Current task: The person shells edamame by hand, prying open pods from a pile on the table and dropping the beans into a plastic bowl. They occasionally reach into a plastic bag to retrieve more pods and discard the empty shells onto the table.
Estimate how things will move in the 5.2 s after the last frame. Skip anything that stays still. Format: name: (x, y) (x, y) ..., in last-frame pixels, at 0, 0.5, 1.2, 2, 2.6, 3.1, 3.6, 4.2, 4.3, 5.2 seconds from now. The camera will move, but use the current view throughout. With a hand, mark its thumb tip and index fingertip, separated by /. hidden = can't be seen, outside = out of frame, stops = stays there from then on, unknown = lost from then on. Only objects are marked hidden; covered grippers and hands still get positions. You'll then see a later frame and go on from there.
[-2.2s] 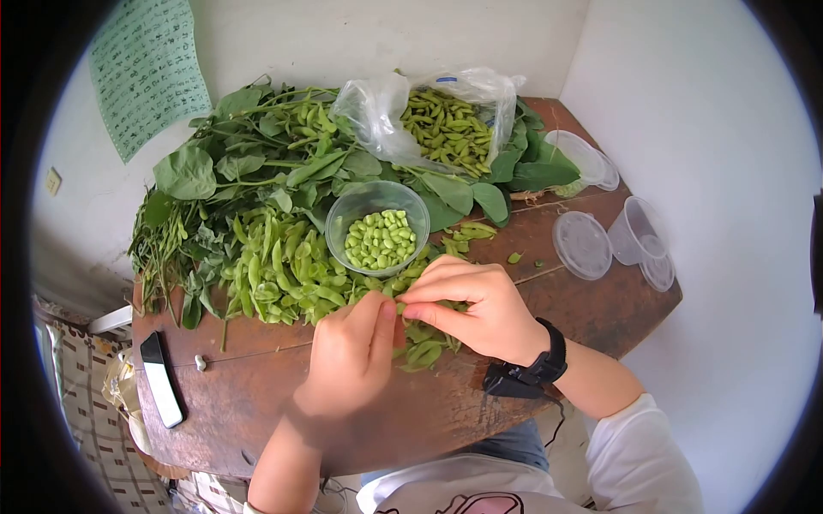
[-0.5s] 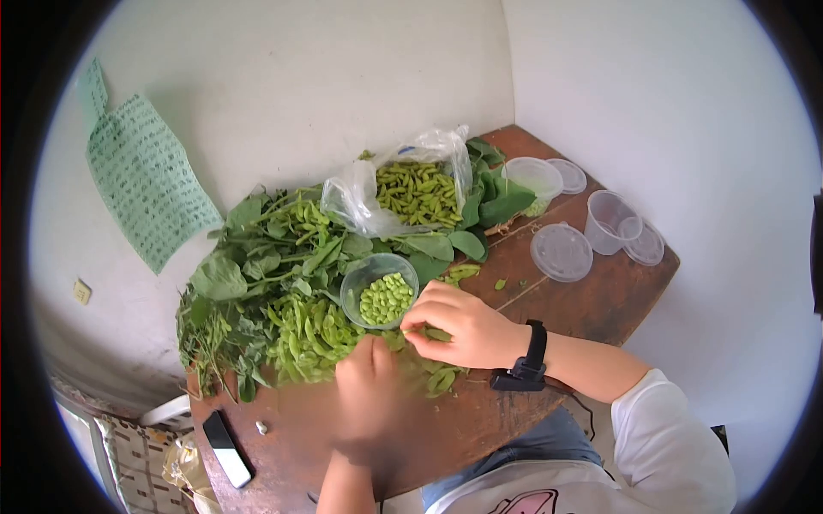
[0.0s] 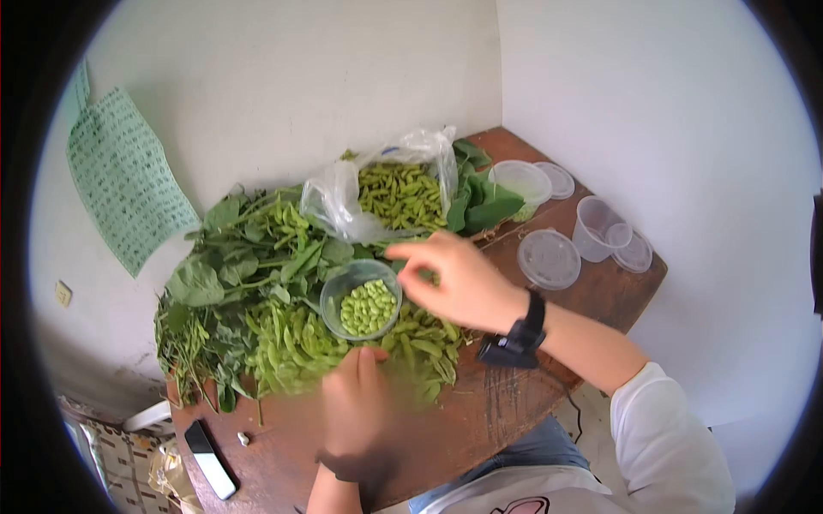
green edamame pod: hidden hidden hidden (378, 300) (390, 346) (392, 358) (395, 358) (398, 355) (393, 352) (385, 357)
left hand: (364, 351)/(382, 364) (331, 354)/(365, 392) (337, 356)/(369, 390) (370, 349)/(363, 338) (380, 358)/(371, 342) (384, 364)/(379, 354) (389, 363)/(389, 364) (391, 366)/(384, 362) (385, 362)/(377, 358) (383, 368)/(378, 342)
right hand: (406, 277)/(396, 255) (427, 198)/(418, 196) (416, 203)/(413, 202) (391, 299)/(371, 282) (404, 355)/(386, 331) (407, 363)/(389, 340) (413, 360)/(396, 347) (413, 364)/(396, 346) (409, 360)/(394, 342) (404, 366)/(403, 357)

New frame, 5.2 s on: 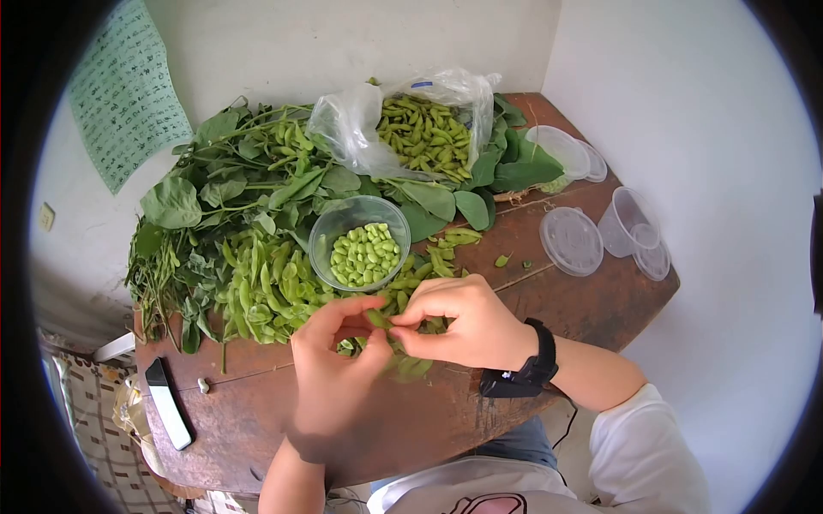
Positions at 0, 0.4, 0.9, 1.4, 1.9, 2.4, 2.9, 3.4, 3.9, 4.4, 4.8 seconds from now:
green edamame pod: (379, 319) (379, 318) (398, 313) (389, 298) (390, 301) (403, 288) (391, 309) (397, 290) (410, 278) (399, 283) hidden
left hand: (374, 332)/(373, 298) (368, 331)/(372, 292) (379, 328)/(368, 292) (376, 322)/(371, 309) (388, 325)/(382, 314) (358, 272)/(347, 258) (378, 307)/(381, 306) (389, 314)/(381, 299) (403, 301)/(398, 277) (387, 296)/(386, 279) (346, 260)/(344, 262)
right hand: (400, 335)/(401, 323) (398, 328)/(402, 333) (403, 309)/(402, 313) (406, 311)/(409, 310) (408, 317)/(419, 311) (417, 302)/(425, 293) (408, 312)/(397, 296) (414, 302)/(406, 294) (429, 298)/(436, 285) (424, 293)/(422, 278) (437, 263)/(436, 247)

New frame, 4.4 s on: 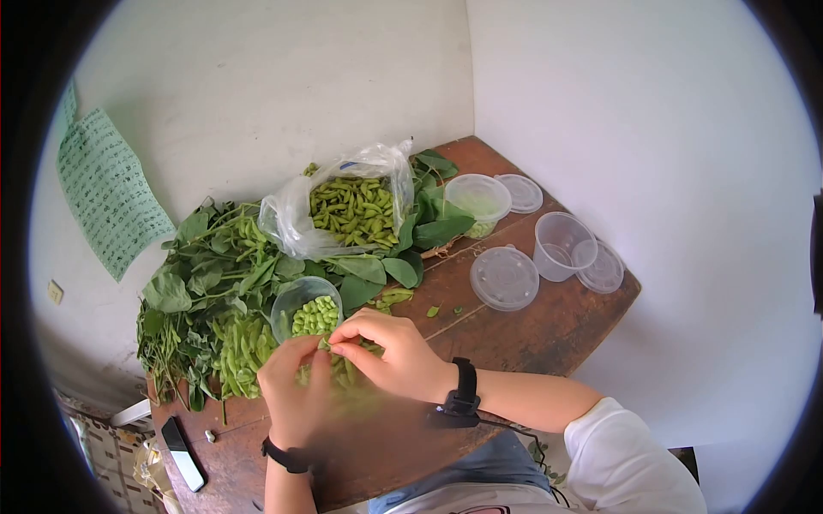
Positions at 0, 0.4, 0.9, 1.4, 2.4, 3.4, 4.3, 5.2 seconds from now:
green edamame pod: hidden hidden hidden hidden hidden hidden (308, 335) (324, 369)
left hand: (321, 354)/(318, 341) (294, 330)/(294, 331) (256, 343)/(287, 360) (252, 344)/(275, 352) (265, 340)/(270, 338) (272, 343)/(272, 341) (291, 349)/(320, 346) (321, 384)/(311, 363)
right hand: (339, 350)/(335, 339) (358, 325)/(356, 312) (377, 220)/(369, 222) (374, 219)/(374, 207) (372, 210)/(372, 211) (372, 226)/(368, 220) (321, 337)/(307, 327) (340, 370)/(330, 362)

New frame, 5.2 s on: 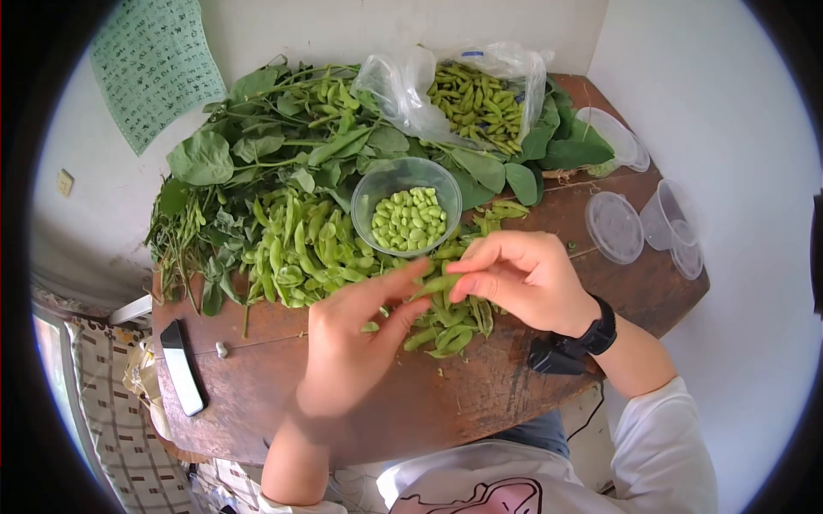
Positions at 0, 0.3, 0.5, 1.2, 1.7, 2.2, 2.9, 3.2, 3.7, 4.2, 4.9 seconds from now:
green edamame pod: (437, 284) (442, 274) (452, 270) (440, 298) (444, 301) (450, 307) (442, 309) (442, 310) (430, 309) (427, 308) (433, 313)
left hand: (422, 305)/(418, 272) (427, 307)/(414, 276) (420, 298)/(404, 274) (416, 303)/(413, 293) (415, 316)/(422, 297) (417, 329)/(434, 301) (423, 314)/(421, 317) (421, 317)/(422, 319) (434, 318)/(429, 307) (434, 319)/(431, 292) (433, 327)/(428, 316)
right hand: (464, 290)/(450, 276) (473, 272)/(463, 260) (480, 276)/(470, 266) (456, 307)/(454, 291) (462, 305)/(464, 299) (467, 313)/(465, 309) (455, 314)/(474, 306) (463, 314)/(466, 305) (461, 314)/(466, 307) (454, 318)/(457, 302) (456, 324)/(454, 307)

